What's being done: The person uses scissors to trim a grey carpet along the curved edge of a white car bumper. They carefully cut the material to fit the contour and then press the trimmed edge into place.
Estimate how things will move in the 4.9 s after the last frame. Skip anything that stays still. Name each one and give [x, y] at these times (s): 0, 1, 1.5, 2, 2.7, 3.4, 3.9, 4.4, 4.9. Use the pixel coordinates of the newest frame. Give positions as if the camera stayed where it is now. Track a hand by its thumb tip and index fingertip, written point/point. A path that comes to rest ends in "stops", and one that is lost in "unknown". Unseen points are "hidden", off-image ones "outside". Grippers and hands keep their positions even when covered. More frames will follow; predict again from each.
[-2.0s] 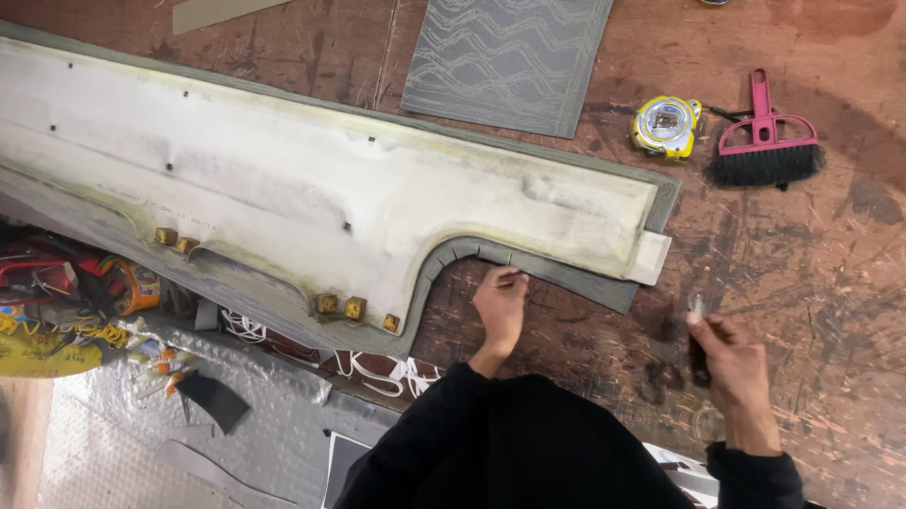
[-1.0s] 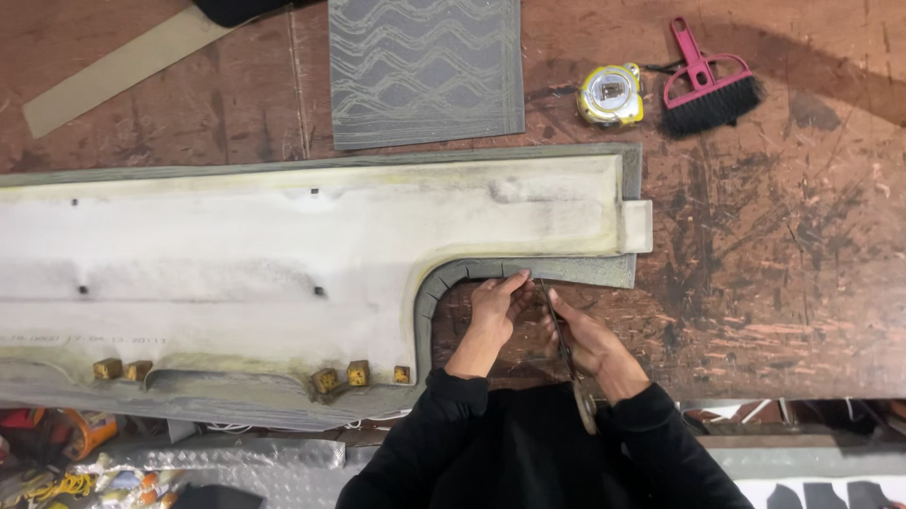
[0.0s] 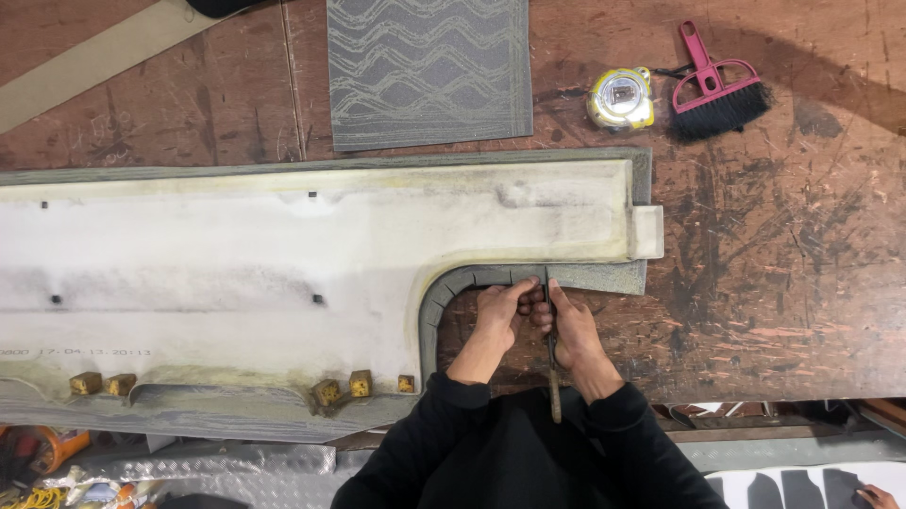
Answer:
large metal scissors with brass handles: [551, 346] [627, 383] [618, 387] [583, 373] [518, 348] [530, 348] [673, 312] [687, 326] [654, 338]
left hand: [531, 279]/[532, 286] [571, 365]/[575, 362] [524, 387]/[529, 377] [487, 381]/[486, 365] [438, 385]/[429, 382] [441, 384]/[434, 383] [467, 412]/[461, 411] [487, 367]/[473, 364] [464, 312]/[455, 296]
right hand: [555, 283]/[540, 296] [603, 392]/[605, 381] [657, 374]/[647, 372] [629, 384]/[632, 379] [541, 375]/[546, 363] [557, 376]/[560, 360] [698, 342]/[699, 322] [715, 346]/[711, 331] [645, 316]/[639, 302]

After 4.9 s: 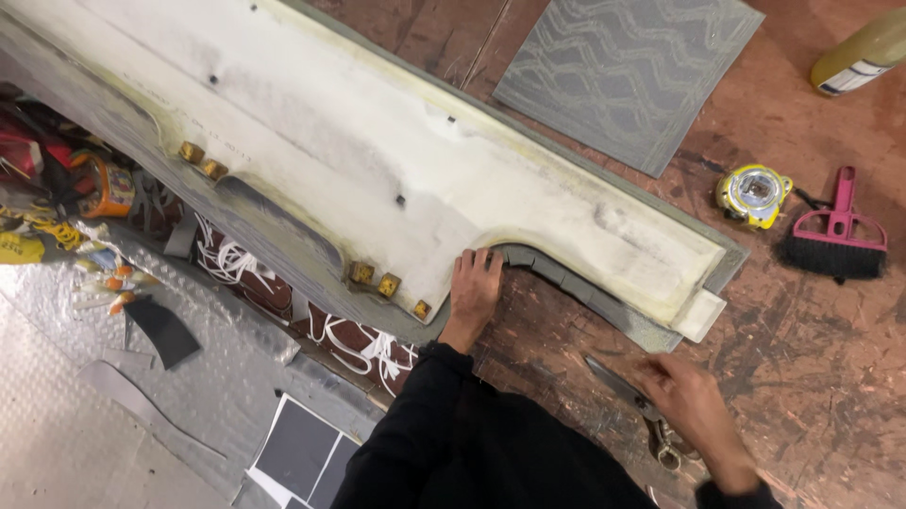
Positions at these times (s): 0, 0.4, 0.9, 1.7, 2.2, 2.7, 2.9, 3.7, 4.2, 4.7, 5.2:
left hand: [494, 272]/[497, 253] [493, 264]/[493, 248] [484, 249]/[486, 237] [475, 230]/[479, 224] [482, 227]/[462, 209] [492, 226]/[461, 214] [485, 222]/[456, 211] [472, 254]/[471, 245] [467, 249]/[469, 248] [463, 246]/[447, 240] [479, 242]/[448, 245]
right hand: [641, 377]/[644, 364] [537, 232]/[534, 220] [469, 197]/[457, 182] [468, 196]/[456, 178] [471, 195]/[459, 180] [471, 198]/[460, 182] [469, 196]/[461, 181] [477, 195]/[461, 180] [477, 204]/[461, 184] [479, 206]/[461, 191] [478, 206]/[462, 193]

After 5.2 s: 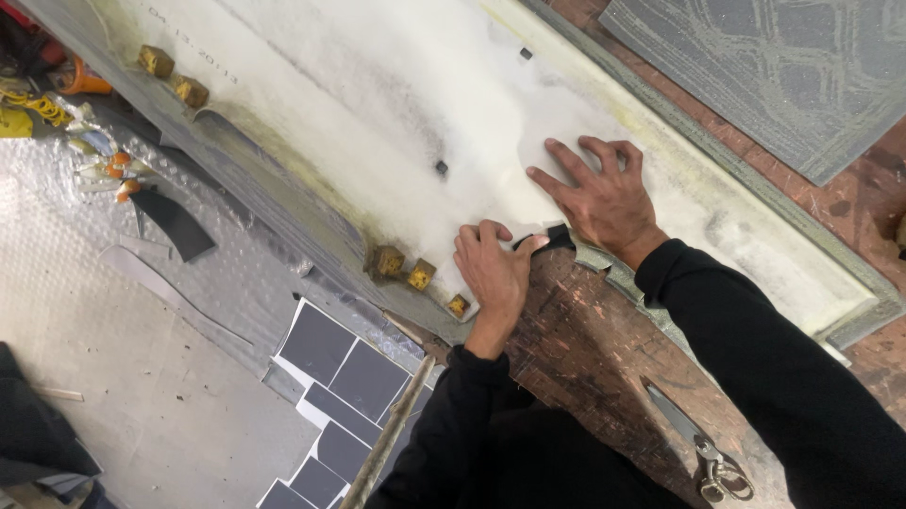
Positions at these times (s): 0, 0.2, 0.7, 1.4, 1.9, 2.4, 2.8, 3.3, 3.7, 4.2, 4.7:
left hand: [547, 241]/[505, 240] [537, 240]/[495, 235] [543, 240]/[511, 227] [572, 232]/[586, 214] [572, 230]/[582, 217] [575, 217]/[586, 208] [587, 188]/[588, 187] [597, 197]/[564, 156] [606, 196]/[574, 153] [586, 192]/[542, 158] [591, 200]/[567, 173]
right hand: [553, 194]/[534, 174] [556, 192]/[537, 170] [556, 188]/[540, 167] [608, 143]/[610, 127] [604, 136]/[605, 116] [605, 134]/[607, 109] [607, 137]/[606, 115] [610, 134]/[614, 112] [611, 135]/[615, 116] [612, 140]/[614, 126] [610, 146]/[613, 128]

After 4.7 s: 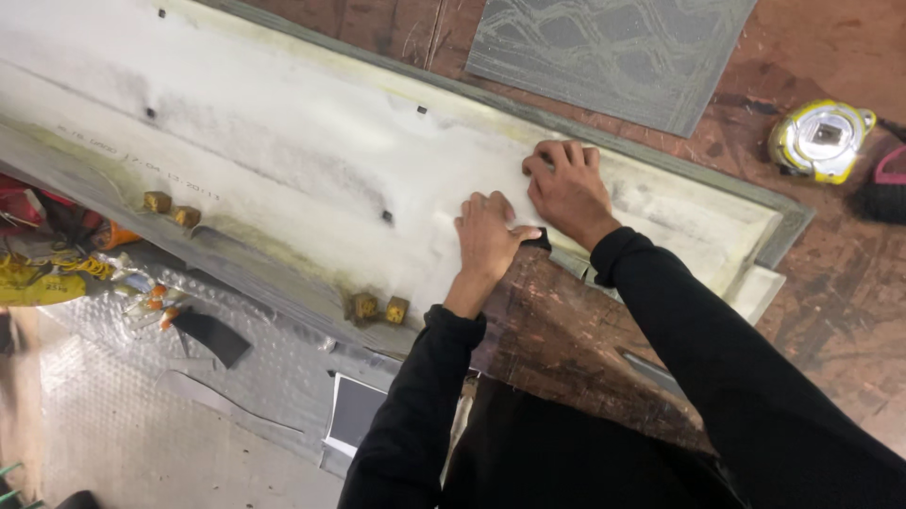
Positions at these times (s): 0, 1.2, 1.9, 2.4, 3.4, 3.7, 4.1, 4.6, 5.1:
left hand: [536, 232]/[507, 218] [559, 235]/[565, 232] [564, 229]/[575, 203] [561, 241]/[533, 214] [564, 280]/[572, 277] [560, 281]/[565, 281] [571, 264]/[575, 259] [585, 261]/[565, 230] [582, 258]/[566, 226]
right hand: [531, 186]/[528, 172] [559, 183]/[576, 173] [564, 246]/[593, 222] [570, 247]/[598, 219] [588, 304]/[597, 283] [591, 304]/[593, 295] [594, 275]/[601, 268] [596, 263]/[623, 263] [590, 263]/[618, 247]

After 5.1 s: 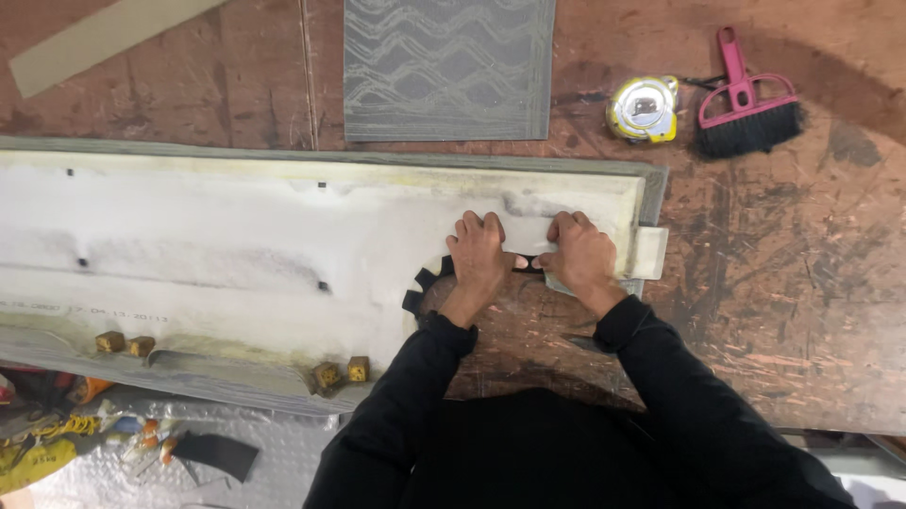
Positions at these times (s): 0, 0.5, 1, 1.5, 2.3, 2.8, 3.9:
left hand: [524, 258]/[499, 235] [560, 285]/[565, 277] [555, 290]/[555, 279] [557, 288]/[554, 276] [594, 301]/[601, 291] [588, 303]/[599, 293] [624, 306]/[631, 291]
right hand: [534, 260]/[551, 238] [607, 307]/[611, 280] [635, 301]/[633, 290] [640, 297]/[646, 284] [690, 394]/[689, 374] [691, 391]/[689, 375] [718, 376]/[714, 362]

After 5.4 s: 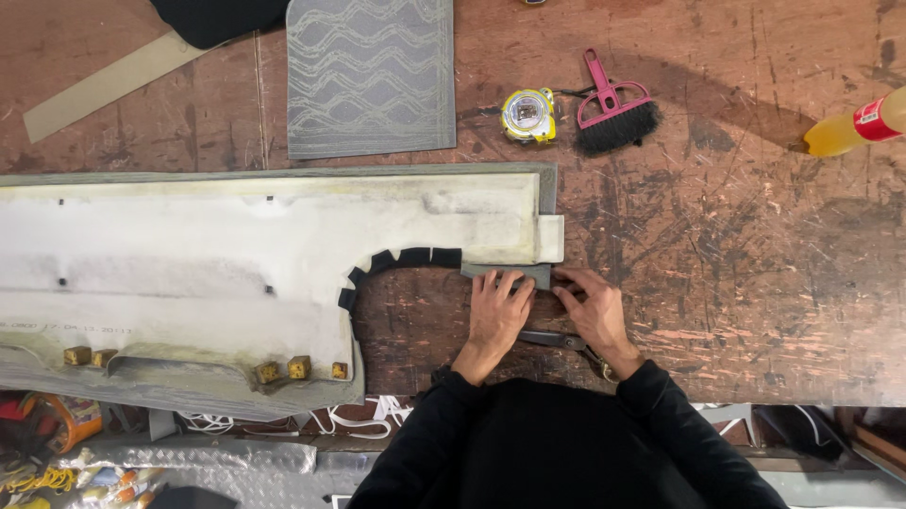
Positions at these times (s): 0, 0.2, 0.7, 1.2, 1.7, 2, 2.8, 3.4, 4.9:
left hand: [531, 295]/[530, 280] [525, 296]/[529, 278] [516, 292]/[521, 273] [521, 292]/[524, 279] [514, 262]/[522, 250] [517, 259]/[517, 253] [489, 277]/[482, 254] [494, 260]/[482, 254] [480, 253]/[448, 235]
right hand: [558, 288]/[557, 270] [558, 258]/[555, 247] [520, 258]/[516, 215] [518, 260]/[514, 212] [528, 248]/[514, 217] [529, 272]/[532, 247] [527, 265]/[534, 257] [529, 266]/[536, 256] [509, 254]/[520, 220]

